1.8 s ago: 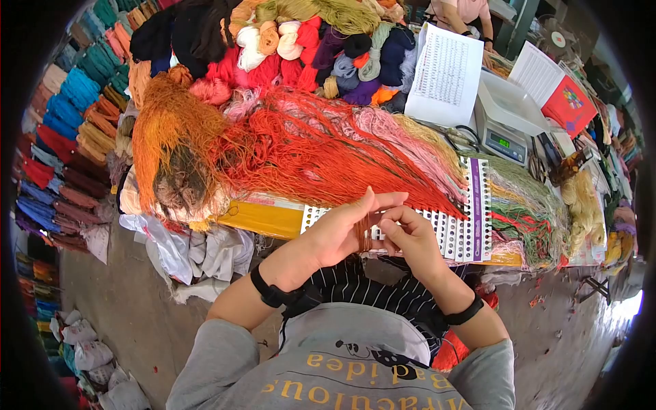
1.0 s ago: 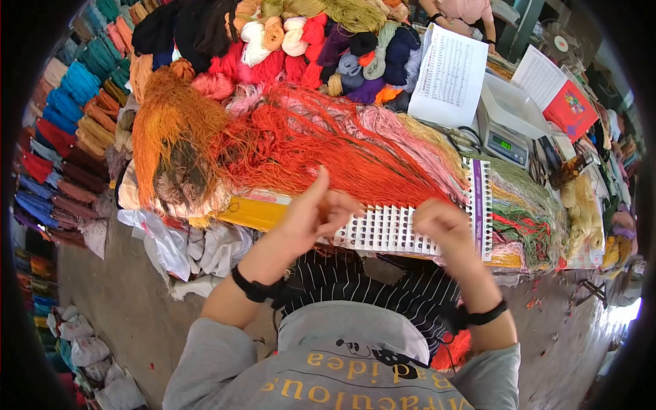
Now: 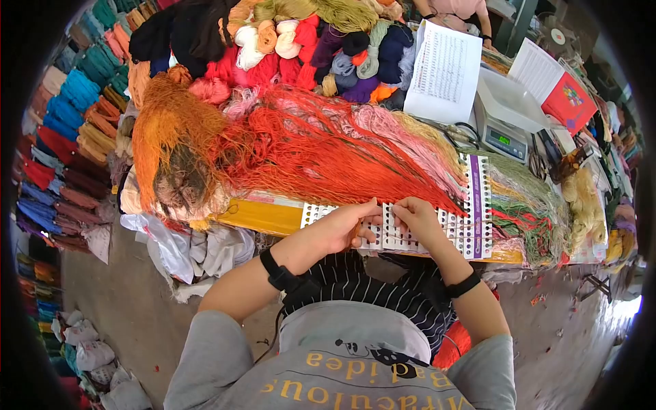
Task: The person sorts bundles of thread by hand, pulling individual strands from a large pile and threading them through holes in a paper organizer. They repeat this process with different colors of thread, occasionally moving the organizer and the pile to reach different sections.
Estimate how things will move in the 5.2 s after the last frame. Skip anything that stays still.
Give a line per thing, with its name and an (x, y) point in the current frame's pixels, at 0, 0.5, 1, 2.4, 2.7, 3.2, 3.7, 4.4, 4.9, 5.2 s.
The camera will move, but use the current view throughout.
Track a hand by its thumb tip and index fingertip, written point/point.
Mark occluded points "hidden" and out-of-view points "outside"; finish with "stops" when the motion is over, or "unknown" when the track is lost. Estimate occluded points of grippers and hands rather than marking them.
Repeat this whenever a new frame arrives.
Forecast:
orange-brown thread bundle: (355, 234) (353, 238) (333, 219) (236, 203) (282, 208) (277, 207) (226, 177) (225, 164) (371, 184) (288, 196)
white perforated thread organizer cards: (396, 228) (400, 227) (416, 230) (416, 229) (416, 226) (405, 225) (405, 223) (415, 228) stops
left hand: (375, 202)/(385, 214) (386, 208)/(387, 215) (343, 167)/(352, 164) (195, 172)/(200, 171) (293, 176)/(304, 142) (285, 158)/(292, 164) (211, 124)/(219, 115) (233, 123)/(231, 112) (405, 211)/(418, 178) (325, 159)/(329, 132)
right hand: (396, 209)/(394, 212) (393, 208)/(394, 211) (393, 214)/(395, 217) (394, 214)/(396, 217) (393, 211)/(395, 214) (394, 209)/(393, 217) (411, 205)/(409, 211) (413, 207)/(413, 213) (415, 196)/(410, 196) (410, 202)/(405, 203)

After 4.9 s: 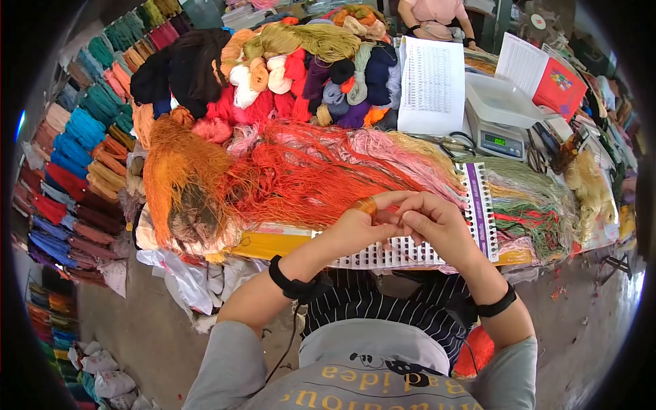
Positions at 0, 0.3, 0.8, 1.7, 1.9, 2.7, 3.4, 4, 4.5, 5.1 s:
orange-brown thread bundle: (366, 208) (291, 227) (210, 190) (386, 244) (378, 248) (323, 245) (350, 213) (325, 217) (371, 226) (327, 219)
left hand: (400, 229)/(410, 197) (322, 190)/(323, 164) (201, 143)/(203, 139) (385, 207)/(417, 219) (378, 199)/(409, 210) (325, 198)/(348, 204) (379, 212)/(384, 220) (348, 211)/(354, 219) (416, 223)/(411, 223) (360, 227)/(360, 210)
right hand: (407, 214)/(403, 215) (409, 219)/(405, 221) (403, 230)/(403, 231) (392, 247)/(390, 245) (407, 239)/(405, 244) (494, 174)/(491, 175) (480, 182)/(472, 186) (513, 169)/(506, 179) (463, 176)/(449, 182) (572, 159)/(574, 161)

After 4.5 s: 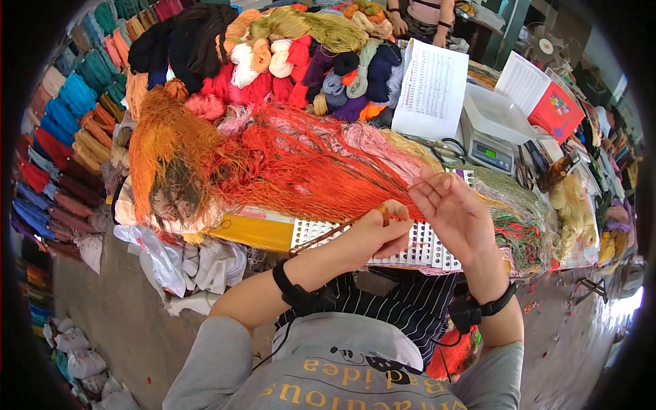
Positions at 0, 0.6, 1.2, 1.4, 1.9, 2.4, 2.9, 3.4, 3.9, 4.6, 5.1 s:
orange-brown thread bundle: (361, 218) (317, 207) (262, 220) (283, 231) (349, 250) (335, 241) (327, 243) (257, 213) (361, 241) (225, 220) (357, 251)
left hand: (406, 220)/(401, 219) (350, 219)/(351, 202) (277, 188)/(286, 177) (293, 183)/(309, 177) (375, 220)/(382, 227) (367, 211)/(367, 216) (365, 213)/(366, 217) (261, 164)/(276, 164) (368, 201)/(397, 212) (198, 173)/(220, 169) (371, 216)/(383, 230)
right hand: (461, 179)/(446, 183) (564, 178)/(566, 180) (589, 200)/(587, 200) (531, 195)/(529, 192) (392, 223)/(392, 227) (388, 227)/(389, 230) (391, 224)/(389, 228) (392, 221)/(389, 227) (386, 234)/(384, 237) (591, 184)/(588, 188) (406, 226)/(406, 224)

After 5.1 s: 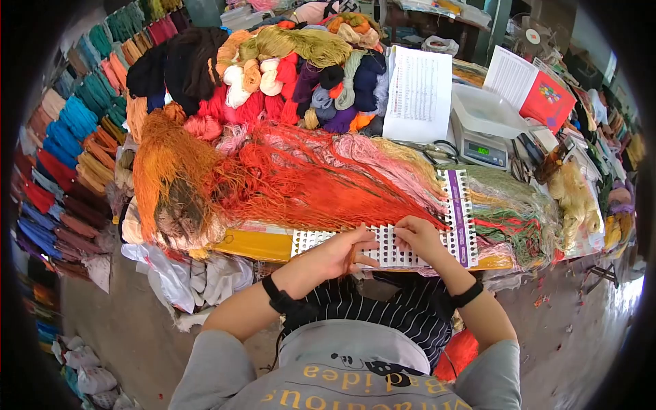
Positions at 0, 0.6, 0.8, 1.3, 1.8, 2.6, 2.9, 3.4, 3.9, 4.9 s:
orange-brown thread bundle: (353, 256) (329, 237) (339, 247) (321, 236) (353, 243) (299, 238) (360, 245) (358, 245) (246, 238) (332, 235)
left hand: (363, 222)/(377, 235) (387, 230)/(389, 233) (364, 213)/(367, 216) (329, 191)/(332, 191) (378, 220)/(388, 213) (306, 194)/(327, 197) (366, 205)/(396, 217) (360, 205)/(390, 215) (226, 187)/(250, 190) (393, 227)/(397, 230)
right hand: (400, 229)/(400, 228) (393, 226)/(393, 230) (392, 231)/(393, 234) (393, 233)/(394, 236) (400, 227)/(398, 230) (387, 233)/(383, 234) (379, 241)/(376, 241) (382, 238)/(381, 243) (561, 172)/(558, 176) (401, 227)/(402, 230)

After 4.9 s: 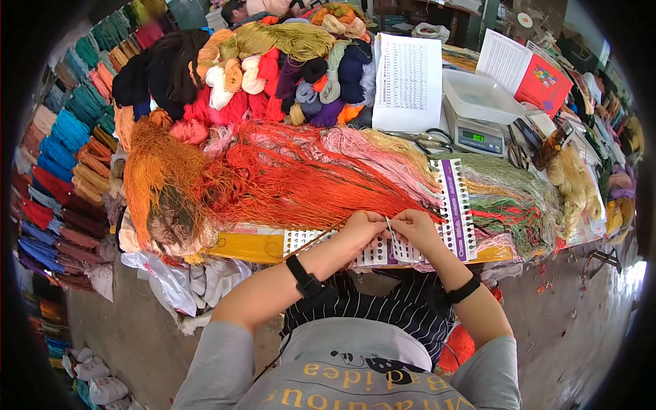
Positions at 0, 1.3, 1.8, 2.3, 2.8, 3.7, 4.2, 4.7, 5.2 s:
orange-brown thread bundle: (323, 235) (301, 235) (374, 234) (220, 215) (351, 246) (258, 238) (364, 247) (330, 233) (314, 230)
left hand: (385, 223)/(390, 225) (316, 188)/(319, 195) (387, 235)/(392, 234) (216, 169)/(222, 168) (354, 205)/(387, 214) (236, 185)/(261, 181) (380, 215)/(393, 229) (395, 224)/(398, 228) (321, 184)/(326, 185)
right hand: (394, 222)/(395, 225) (394, 229)/(395, 231) (398, 225)/(397, 228) (395, 225)/(394, 230) (372, 244)/(371, 245) (576, 186)/(570, 184) (404, 224)/(405, 227) (404, 222)/(405, 223) (403, 228)/(404, 229)

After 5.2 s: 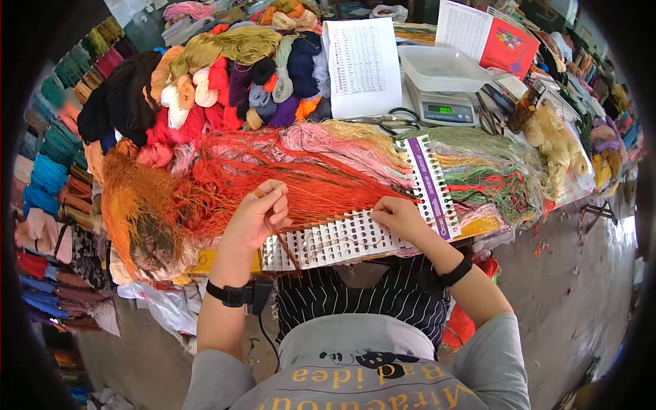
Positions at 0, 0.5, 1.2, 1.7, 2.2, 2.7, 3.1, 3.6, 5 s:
orange-brown thread bundle: (279, 236) (254, 222) (178, 233) (170, 246) (237, 198) (252, 217) (189, 224) (177, 211) (310, 239)
left hand: (278, 187)/(283, 187) (250, 176)/(257, 175) (174, 181)/(189, 163) (167, 200)/(178, 196) (271, 203)/(277, 155) (285, 194)/(290, 170) (175, 181)/(176, 166) (160, 170)/(161, 160) (303, 189)/(347, 199)
right hand: (376, 216)/(377, 217) (376, 216)/(378, 217) (377, 211)/(377, 214) (379, 203)/(378, 207) (363, 195)/(359, 193) (379, 202)/(374, 202) (377, 212)/(375, 213) (362, 224)/(374, 212) (337, 227)/(339, 229)

